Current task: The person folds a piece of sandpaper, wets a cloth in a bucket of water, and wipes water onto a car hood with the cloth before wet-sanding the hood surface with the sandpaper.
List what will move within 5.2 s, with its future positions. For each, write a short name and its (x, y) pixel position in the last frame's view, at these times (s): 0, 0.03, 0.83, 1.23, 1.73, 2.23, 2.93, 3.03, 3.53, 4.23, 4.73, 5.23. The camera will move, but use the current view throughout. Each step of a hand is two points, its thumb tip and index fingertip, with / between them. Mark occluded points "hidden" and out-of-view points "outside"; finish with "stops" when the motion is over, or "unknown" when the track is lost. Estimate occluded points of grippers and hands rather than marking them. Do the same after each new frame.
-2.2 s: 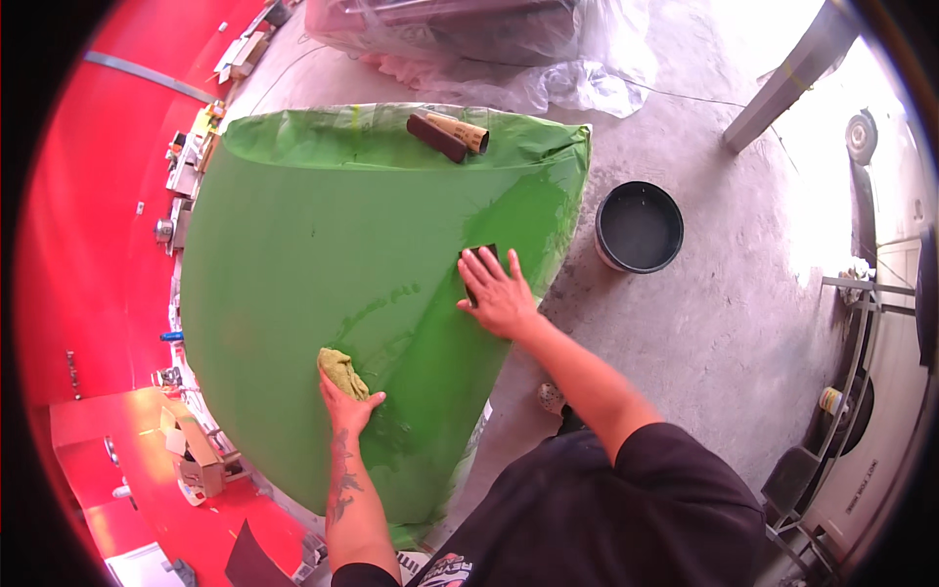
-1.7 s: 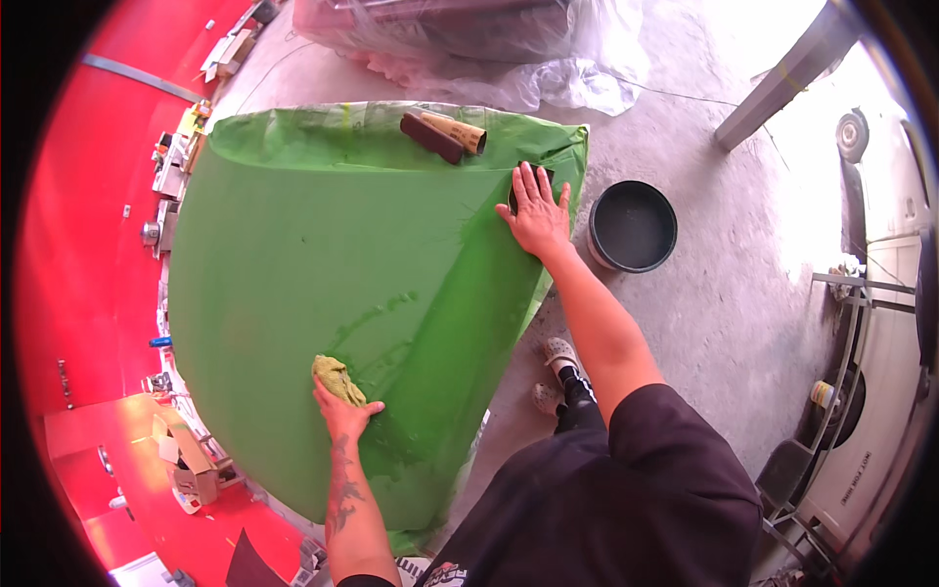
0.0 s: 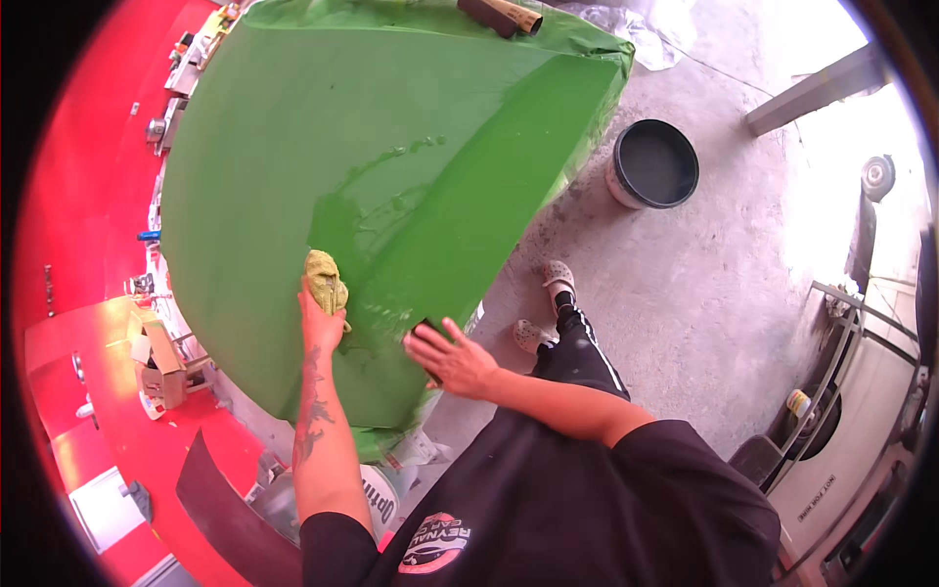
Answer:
yellow cloth: (326, 283) (323, 286) (329, 277) (329, 284) (329, 291) (329, 299) (331, 296) (329, 299) stops
folded black sandpaper: (428, 343) (423, 348) (528, 218) (472, 245) (409, 277) (419, 245) (567, 84) (539, 112) (610, 92) (611, 93) (552, 93) (598, 92)
left hand: (339, 313)/(307, 279) (340, 312)/(306, 279) (344, 307)/(302, 272) (345, 315)/(301, 278) (347, 316)/(301, 279) (347, 324)/(300, 285) (350, 323)/(302, 284) (349, 327)/(302, 289) (348, 327)/(301, 287) (345, 330)/(299, 289) stops
right hand: (435, 365)/(420, 321) (436, 374)/(418, 331) (494, 271)/(496, 226) (470, 266)/(466, 220) (407, 314)/(392, 269) (420, 275)/(407, 234) (529, 104)/(550, 76) (515, 121)/(536, 91) (569, 98)/(594, 76) (572, 100)/(599, 79) (528, 106)/(546, 77) (559, 101)/(583, 76)

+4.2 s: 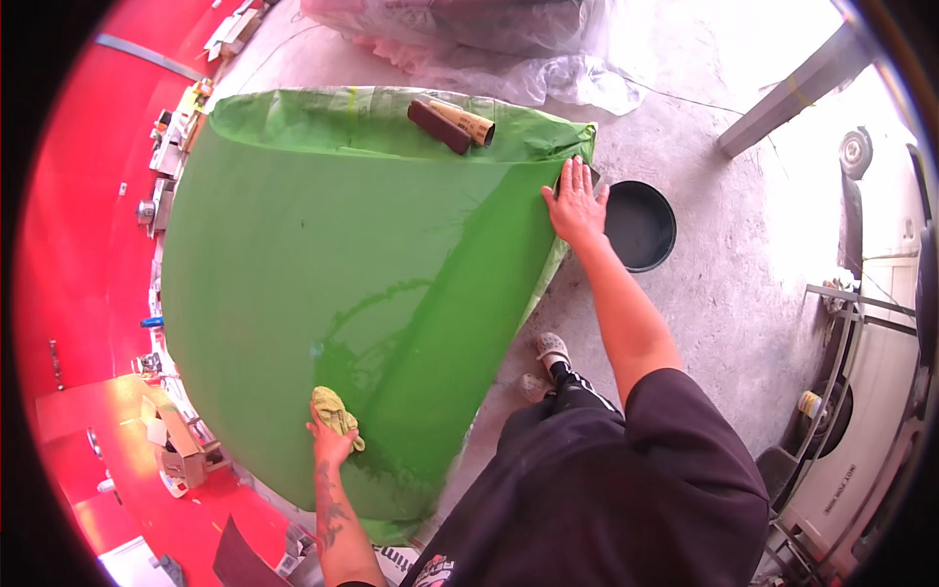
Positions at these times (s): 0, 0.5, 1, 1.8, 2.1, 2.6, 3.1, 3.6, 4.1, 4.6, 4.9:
yellow cloth: (335, 414) (334, 415) (333, 412) (333, 411) (332, 411) (340, 398) (339, 386) (337, 389) (338, 395) stops
folded black sandpaper: (578, 181) (518, 193) (564, 184) (573, 178) (474, 345) (475, 326) (503, 292) (473, 337) (425, 373) (387, 422) (433, 326)
left hand: (355, 435)/(307, 402) (354, 436)/(306, 403) (352, 436)/(307, 403) (352, 434)/(308, 400) (353, 435)/(307, 400) (357, 423)/(310, 389) (356, 415)/(310, 381) (357, 413)/(309, 381) (359, 418)/(311, 386) stops
right hand: (539, 196)/(564, 166) (496, 212)/(511, 175) (526, 202)/(548, 167) (538, 201)/(559, 166) (467, 384)/(460, 338) (464, 366)/(458, 322) (476, 334)/(477, 291) (459, 375)/(456, 335) (426, 408)/(410, 370) (396, 455)/(372, 423) (414, 368)/(410, 327)

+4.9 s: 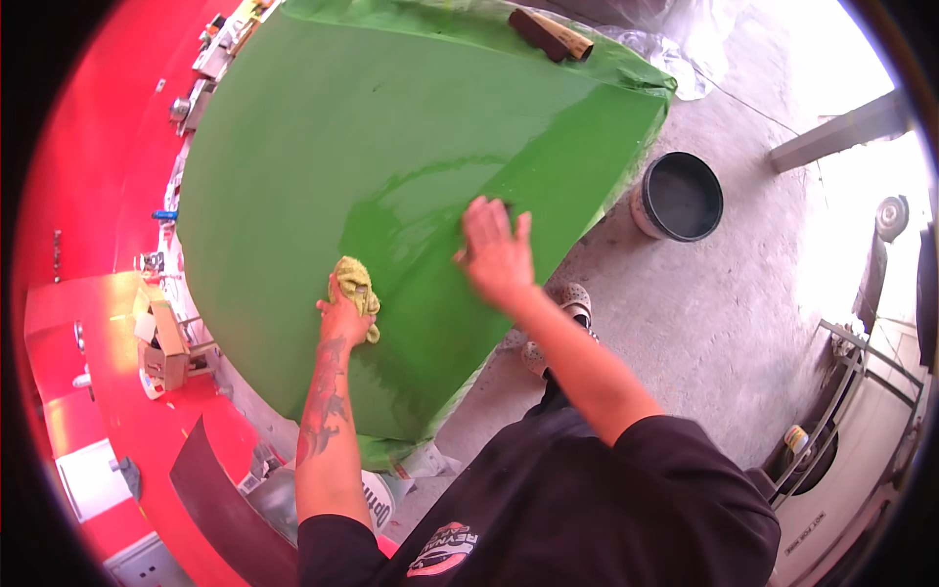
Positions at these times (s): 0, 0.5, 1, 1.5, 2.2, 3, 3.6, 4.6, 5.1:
folded black sandpaper: (490, 220) (579, 156) (582, 134) (587, 136) (626, 120) (532, 195) (462, 254) (605, 130) (611, 113)
right hand: (457, 262)/(465, 215) (532, 179)/(556, 142) (544, 154)/(568, 123) (558, 153)/(576, 121) (589, 142)/(605, 111) (468, 276)/(467, 230) (439, 293)/(438, 249) (567, 147)/(590, 117) (576, 126)/(599, 100)

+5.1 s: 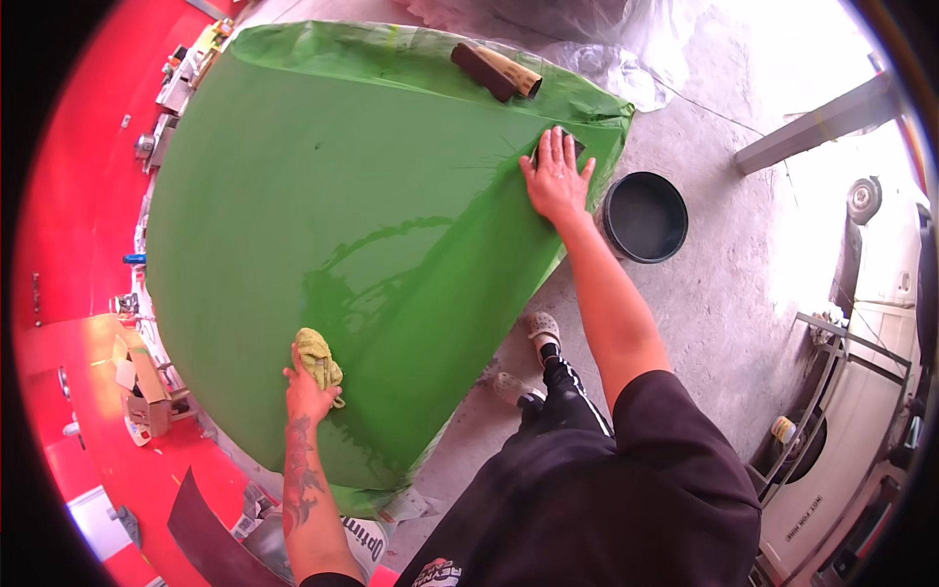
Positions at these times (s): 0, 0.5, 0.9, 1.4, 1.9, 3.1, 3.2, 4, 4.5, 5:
yellow cloth: (318, 360) (315, 365) (316, 364) (313, 368) (316, 362) (323, 349) (325, 344) stops
folded black sandpaper: (558, 150) (574, 149) (559, 148) (569, 167) (602, 146) (498, 225) (498, 233) (427, 334) (397, 388) (469, 313)
left hand: (335, 394)/(288, 345) (334, 396)/(287, 348) (335, 396)/(285, 348) (332, 397)/(283, 351) (334, 393)/(285, 348) (343, 383)/(291, 338) (348, 377)/(295, 332) stops
right hand: (522, 167)/(545, 136) (536, 159)/(559, 132) (530, 160)/(553, 131) (546, 177)/(571, 144) (561, 159)/(590, 130) (467, 266)/(473, 221) (467, 260)/(482, 216) (410, 373)/(407, 331) (391, 427)/(379, 389) (447, 352)/(450, 308)

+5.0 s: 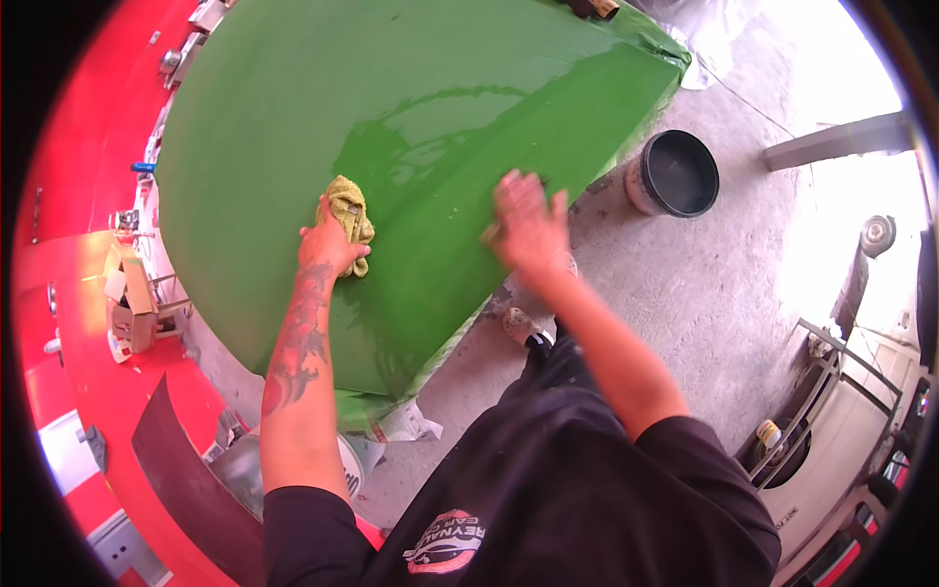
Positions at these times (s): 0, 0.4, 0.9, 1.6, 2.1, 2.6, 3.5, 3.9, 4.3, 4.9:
yellow cloth: (348, 211) (343, 216) (340, 219) (336, 229) (334, 237) (364, 219) (281, 274) (285, 271) stops
folded black sandpaper: (521, 197) (516, 225) (527, 245) (615, 128) (632, 89) (594, 102) (420, 298) (434, 344) (395, 351) (406, 355)
left hand: (364, 251)/(318, 196) (360, 253)/(313, 197) (355, 257)/(309, 201) (350, 266)/(306, 207) (355, 271)/(306, 214) (376, 242)/(344, 219) (291, 285)/(262, 263) (307, 284)/(269, 262) stops
right hand: (488, 238)/(502, 188) (493, 269)/(496, 220) (507, 282)/(506, 238) (586, 137)/(612, 111) (592, 100)/(618, 76) (556, 131)/(566, 92) (407, 343)/(399, 298) (442, 387)/(413, 350) (419, 391)/(386, 364) (426, 394)/(394, 368)

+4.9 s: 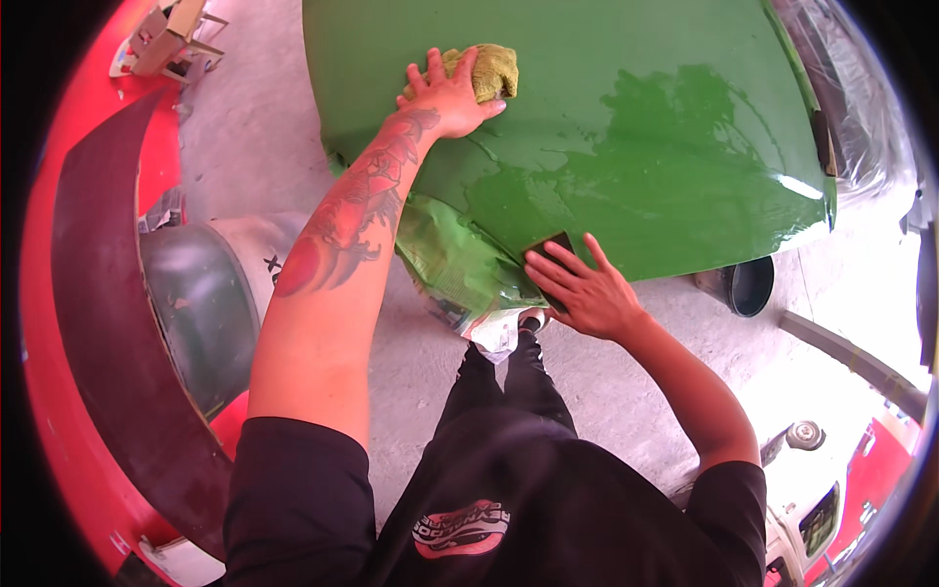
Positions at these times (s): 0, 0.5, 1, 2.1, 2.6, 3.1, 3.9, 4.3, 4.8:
folded black sandpaper: (552, 260) (625, 263) (650, 275) (639, 176) (683, 178) (700, 185) (573, 275) (546, 266) (529, 245)
right hand: (540, 312)/(525, 262) (583, 296)/(609, 248) (593, 301)/(623, 263) (591, 182)/(631, 155) (632, 176)/(663, 154) (642, 181)/(677, 159) (539, 304)/(559, 255) (529, 308)/(523, 262) (520, 298)/(506, 253)

